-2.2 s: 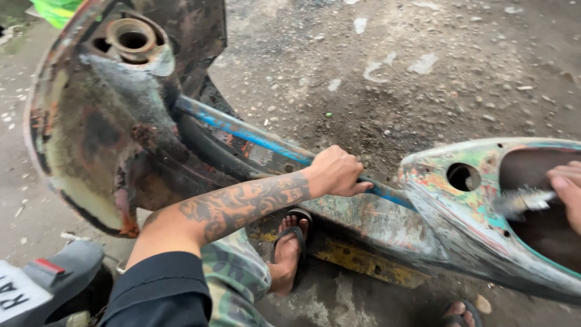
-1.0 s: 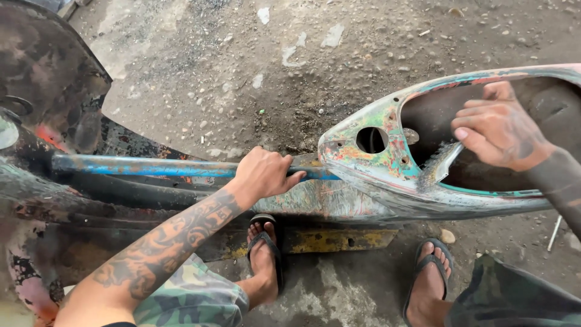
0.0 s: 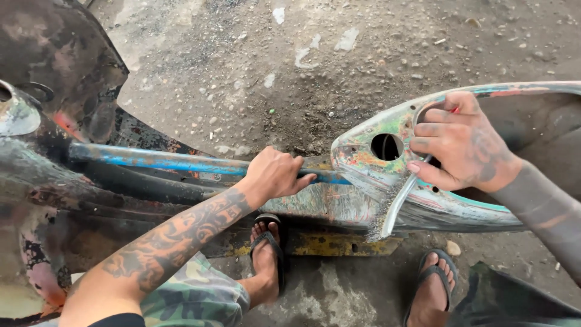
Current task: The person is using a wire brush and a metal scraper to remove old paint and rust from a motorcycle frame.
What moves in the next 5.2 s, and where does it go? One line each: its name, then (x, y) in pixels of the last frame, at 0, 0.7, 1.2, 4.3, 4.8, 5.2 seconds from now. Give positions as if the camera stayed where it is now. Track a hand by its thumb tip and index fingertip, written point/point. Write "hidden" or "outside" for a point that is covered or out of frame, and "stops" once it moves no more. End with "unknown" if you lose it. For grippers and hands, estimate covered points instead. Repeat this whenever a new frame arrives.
wire brush with red handle: (401, 195) (427, 136) (406, 141) (491, 66) (567, 82) outside
left hand: (314, 174)/(287, 171) (314, 176)/(287, 172) (314, 175)/(284, 176) (306, 182)/(281, 175) (309, 177)/(279, 173) (307, 177)/(278, 174)
right hand: (413, 152)/(432, 153) (441, 112)/(444, 117) (419, 110)/(430, 117) (509, 95)/(497, 98) outside unknown

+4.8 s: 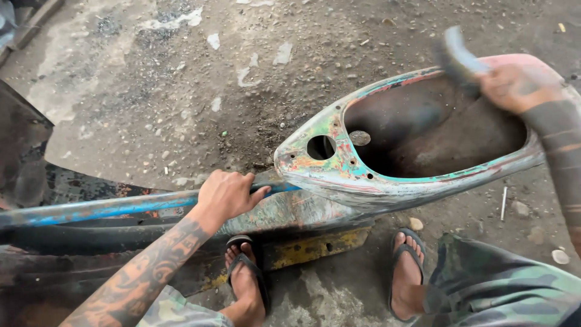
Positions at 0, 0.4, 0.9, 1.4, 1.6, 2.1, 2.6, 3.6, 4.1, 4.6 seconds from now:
wire brush with red handle: (466, 62) (492, 60) (532, 56) (524, 51) (512, 52) outside outside (518, 217) (462, 210) outside
left hand: (266, 186)/(238, 190) (265, 187)/(238, 190) (264, 187)/(236, 193) (264, 188)/(235, 194) (263, 188)/(235, 194) (265, 188)/(236, 194) (261, 184)/(239, 185) (212, 202)/(192, 198) (204, 207)/(184, 208) (197, 205)/(181, 206)

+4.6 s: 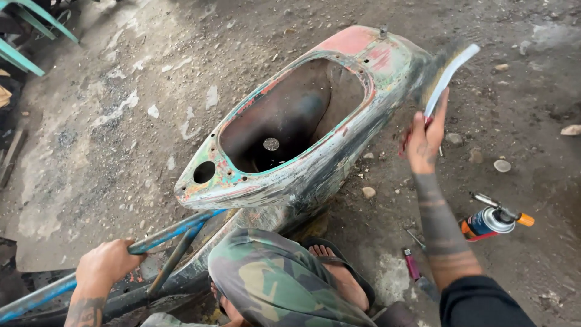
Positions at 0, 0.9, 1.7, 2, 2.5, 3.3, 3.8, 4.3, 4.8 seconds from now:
wire brush with red handle: (438, 89) (408, 94) (403, 134) (429, 84) (428, 108) (420, 74) (429, 61) (431, 64) (418, 105)
left hand: (143, 254)/(133, 261) (138, 256)/(131, 261) (139, 255)/(129, 244) (139, 255)/(128, 244) (130, 250)/(127, 243) (134, 251)/(122, 246) (133, 252)/(123, 247) (130, 252)/(125, 249) (127, 253)/(123, 251)
right hand: (418, 118)/(447, 92) (399, 128)/(416, 96) (401, 164)/(414, 129) (421, 123)/(438, 86) (420, 144)/(437, 108) (414, 115)/(428, 75) (421, 99)/(438, 63) (422, 106)/(438, 70) (413, 140)/(428, 105)

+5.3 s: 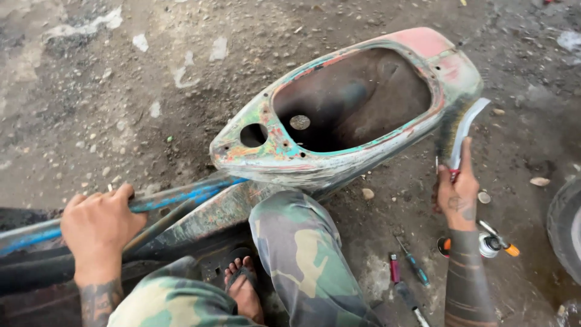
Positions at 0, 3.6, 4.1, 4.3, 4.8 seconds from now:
wire brush with red handle: (458, 138) hidden hidden hidden (450, 159)

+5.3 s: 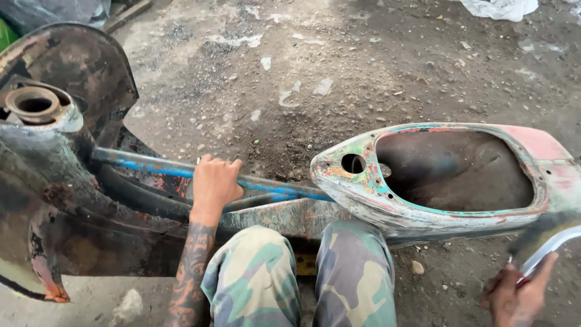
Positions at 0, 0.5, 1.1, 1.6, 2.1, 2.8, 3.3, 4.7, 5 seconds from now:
wire brush with red handle: (543, 249) (561, 237) (573, 228) (577, 224) (518, 261) (538, 254) (524, 257) (492, 269) (533, 237)
left hand: (229, 177)/(231, 174) (229, 178)/(232, 174) (202, 204)/(167, 187) (170, 175)/(198, 176) (184, 176)/(198, 179) (187, 173)/(201, 175) (187, 174)/(201, 174) (201, 167)/(214, 170) (198, 168)/(210, 172)
right hand: (515, 270)/(557, 256) (537, 255)/outside (548, 249)/outside (546, 242)/outside (486, 281)/(528, 271) (504, 272)/(548, 263) (491, 274)/(534, 267) (458, 288)/(501, 277) (498, 265)/(540, 248)

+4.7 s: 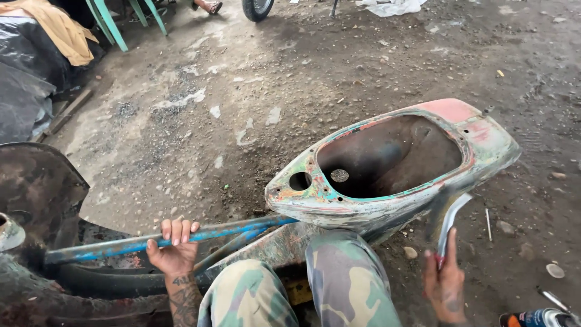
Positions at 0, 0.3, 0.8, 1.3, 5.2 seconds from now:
wire brush with red handle: (446, 225) (463, 185) (436, 225) (427, 224) hidden
left hand: (149, 241)/(164, 238) (146, 244)/(161, 242) (148, 245)/(164, 244) (141, 247)/(156, 245) (134, 256)/(153, 249)
right hand: (428, 255)/(456, 230) (448, 220)/(472, 192) (422, 251)/(447, 228) (413, 253)/(436, 231) unknown

